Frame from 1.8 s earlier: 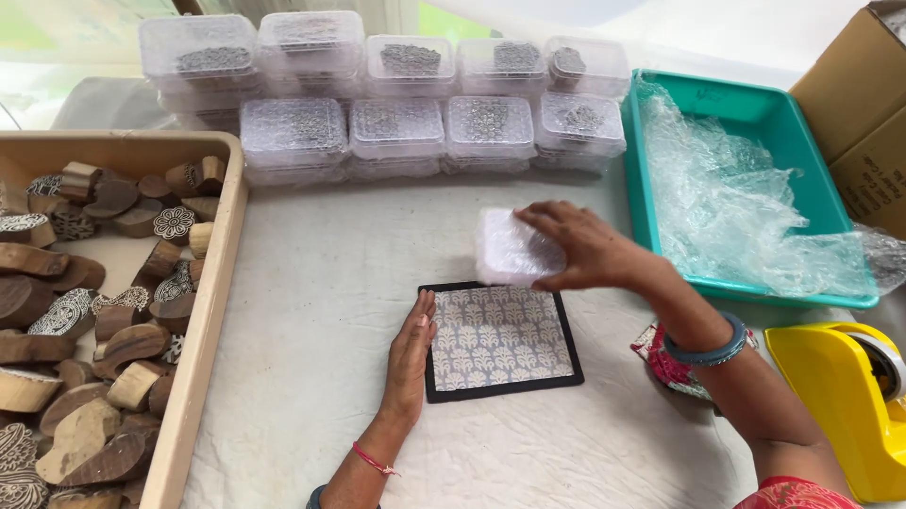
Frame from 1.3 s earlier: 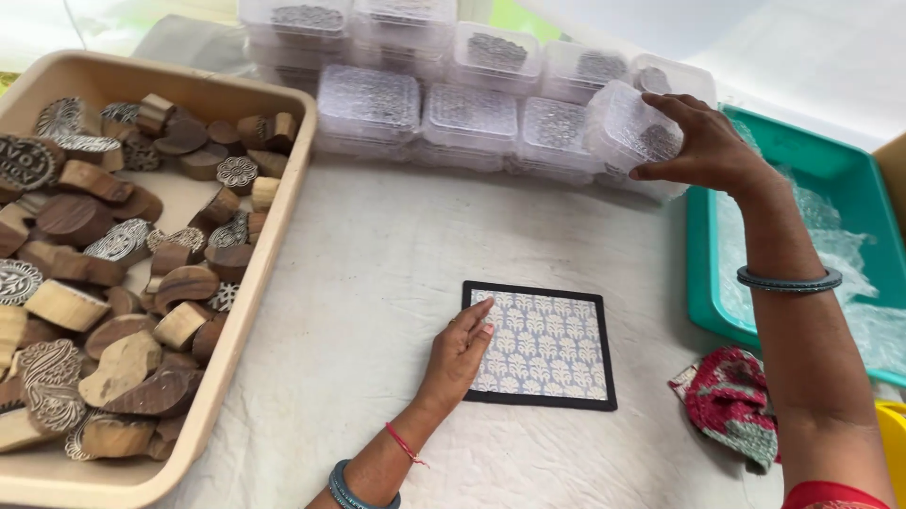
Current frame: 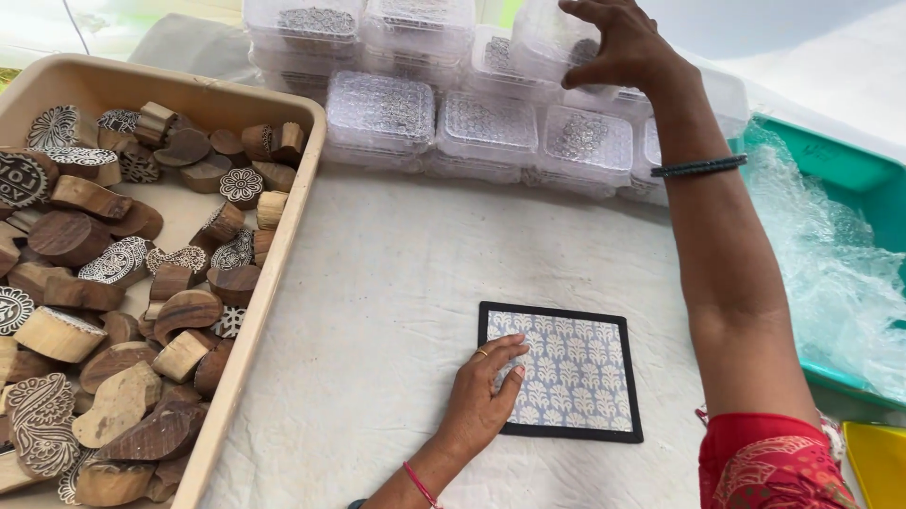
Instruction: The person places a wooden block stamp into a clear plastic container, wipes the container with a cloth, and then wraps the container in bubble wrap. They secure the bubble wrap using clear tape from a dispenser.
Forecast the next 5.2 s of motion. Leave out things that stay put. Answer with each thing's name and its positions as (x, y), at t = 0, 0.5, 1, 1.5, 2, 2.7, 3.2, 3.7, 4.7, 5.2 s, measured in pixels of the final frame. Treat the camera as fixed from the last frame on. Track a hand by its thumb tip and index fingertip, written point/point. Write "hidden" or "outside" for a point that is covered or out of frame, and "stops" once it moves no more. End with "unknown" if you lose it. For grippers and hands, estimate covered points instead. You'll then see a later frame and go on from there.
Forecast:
clear plastic container with wrapped stamp: (563, 42) (541, 49) (522, 55) (522, 55) hidden hidden hidden hidden hidden hidden
left hand: (522, 368)/(528, 352) (518, 365)/(524, 349) (530, 369)/(536, 354) (530, 380)/(535, 353) (532, 382)/(536, 351) (525, 381)/(529, 353) (530, 385)/(532, 354) (523, 380)/(529, 351) (541, 391)/(546, 358) (521, 413)/(515, 374)

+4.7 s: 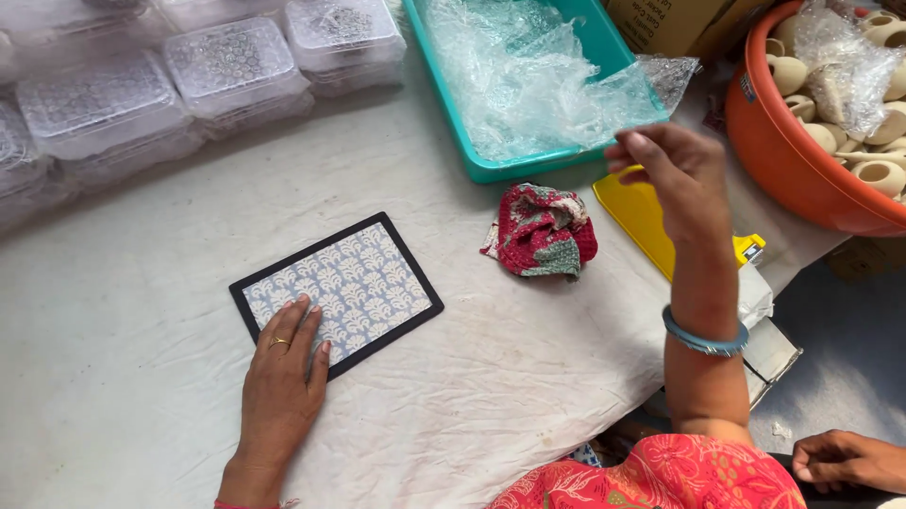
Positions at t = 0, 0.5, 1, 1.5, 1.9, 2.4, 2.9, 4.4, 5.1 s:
larger clear hinged plastic container: hidden hidden hidden hidden hidden outside outside (225, 250) (208, 335)
left hand: (326, 344)/(317, 311) (308, 379)/(283, 349) outside outside outside outside unknown
right hand: (640, 135)/(625, 133) (277, 346)/(245, 315) (268, 366)/(236, 341) (272, 355)/(238, 330) (264, 362)/(231, 340) (266, 356)/(232, 334) (271, 340)/(240, 317) (291, 221)/(270, 215) (316, 293)/(294, 274)

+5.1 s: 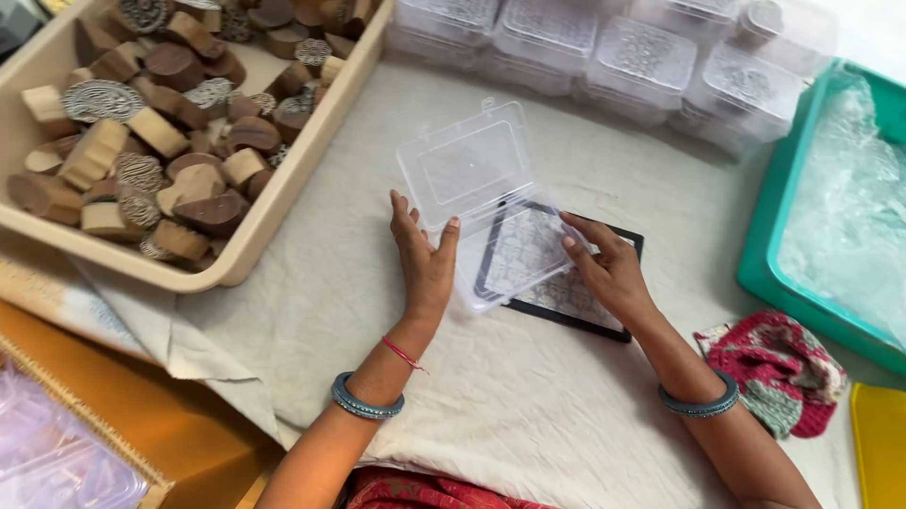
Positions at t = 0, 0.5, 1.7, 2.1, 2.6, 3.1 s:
larger clear hinged plastic container: (488, 206) (512, 194) (508, 195) (520, 234) (518, 231) (530, 208)
red and grey knitted cloth: (772, 370) (734, 337) (471, 237) (493, 149) (514, 192) (523, 232)
left hand: (458, 222)/(400, 190) (452, 184)/(467, 182) (440, 183)/(464, 191) (464, 194)/(491, 184) (451, 189)/(479, 185) (464, 193)/(484, 186)
right hand: (568, 238)/(562, 216) (720, 362)/(739, 332) (503, 252)/(489, 224) (496, 175)/(503, 152) (522, 222)/(521, 210) (536, 249)/(531, 229)

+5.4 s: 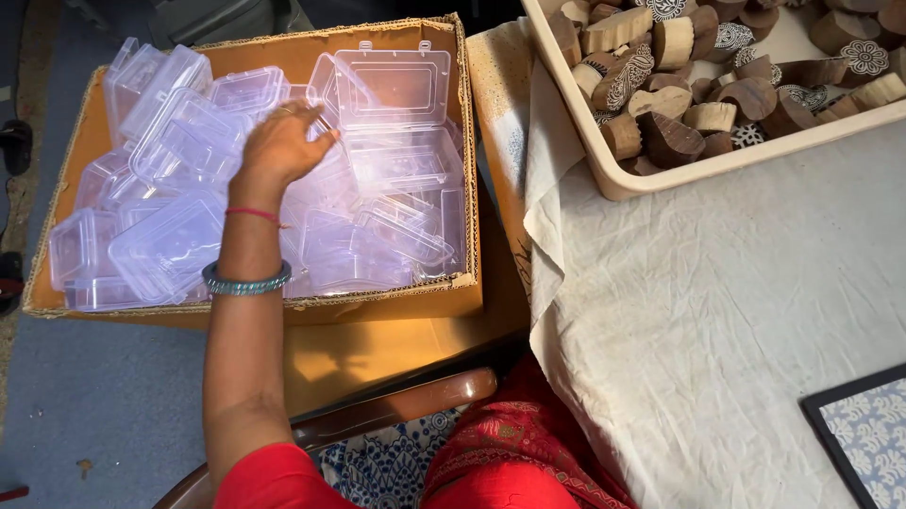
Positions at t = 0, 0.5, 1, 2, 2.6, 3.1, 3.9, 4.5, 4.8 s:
small clear hinged plastic container with rounded corners: (191, 141) (233, 159) (647, 111) outside outside outside outside outside outside
left hand: (338, 133)/(319, 106) (255, 180)/(218, 128) (565, 48)/(613, 85) outside outside outside outside outside outside

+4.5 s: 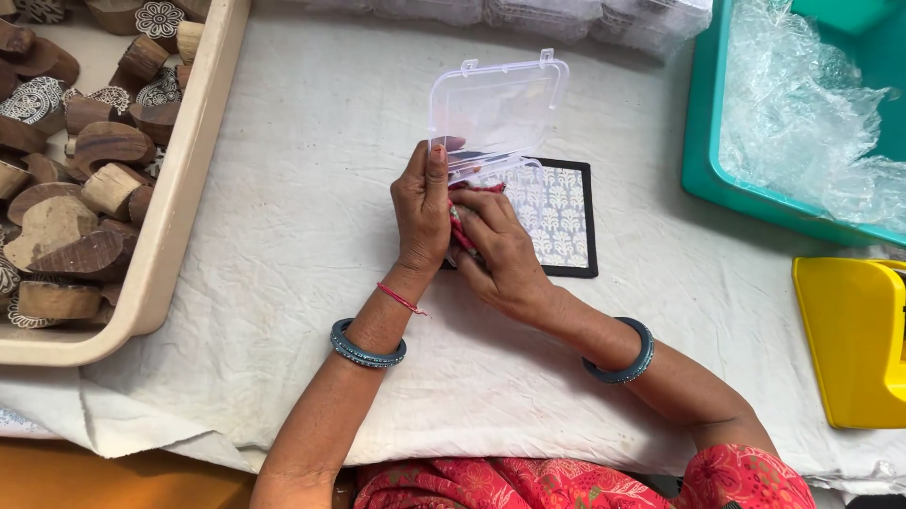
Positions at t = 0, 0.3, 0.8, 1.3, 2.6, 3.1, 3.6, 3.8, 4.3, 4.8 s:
small clear hinged plastic container with rounded corners: (493, 156) (501, 160) (462, 133) (479, 158) (444, 126) (409, 137) (438, 109) (472, 120) (524, 154) (510, 187)
red and grey knitted cloth: (470, 219) (515, 189) (491, 273) (555, 202) (559, 164) (485, 231) (507, 184) (591, 166) (539, 192) (556, 116)
left hand: (433, 145)/(462, 146) (451, 151)/(464, 157) (396, 145)/(424, 151) (405, 147)/(440, 160) (396, 146)/(421, 155) (390, 159)/(417, 148) (427, 148)/(454, 139) (443, 152)/(462, 135) (470, 164)/(474, 136) (470, 172)/(494, 184)
right hand: (463, 246)/(454, 211) (508, 233)/(505, 208) (507, 262)/(483, 246) (585, 175)/(564, 152) (517, 194)/(545, 138) (490, 254)/(485, 212) (505, 210)/(492, 182) (608, 145)/(602, 120) (557, 158)/(543, 162) (553, 128)/(561, 97)

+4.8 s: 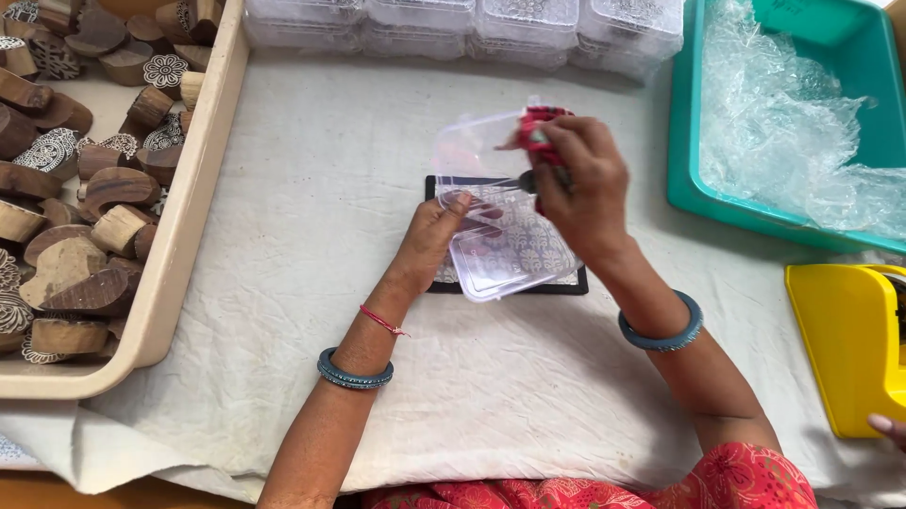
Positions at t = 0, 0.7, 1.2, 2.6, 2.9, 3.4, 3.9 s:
small clear hinged plastic container with rounded corners: (503, 209) (504, 228) (492, 207) (463, 243) (481, 233) (522, 216) (516, 185)
red and grey knitted cloth: (541, 141) (496, 197) (564, 176) (506, 256) (666, 259) (687, 254) (687, 254)
left hand: (464, 196)/(488, 207) (489, 233)/(490, 221) (464, 214)/(468, 184) (448, 216)/(426, 155) (447, 207)/(442, 174) (485, 199)/(470, 150) (517, 250)/(474, 162)
right hand: (538, 153)/(543, 124) (501, 229)/(474, 218) (576, 150)/(559, 128) (506, 308)/(480, 314) (656, 251)/(638, 232) (562, 199)/(553, 181) (549, 160)/(554, 159)

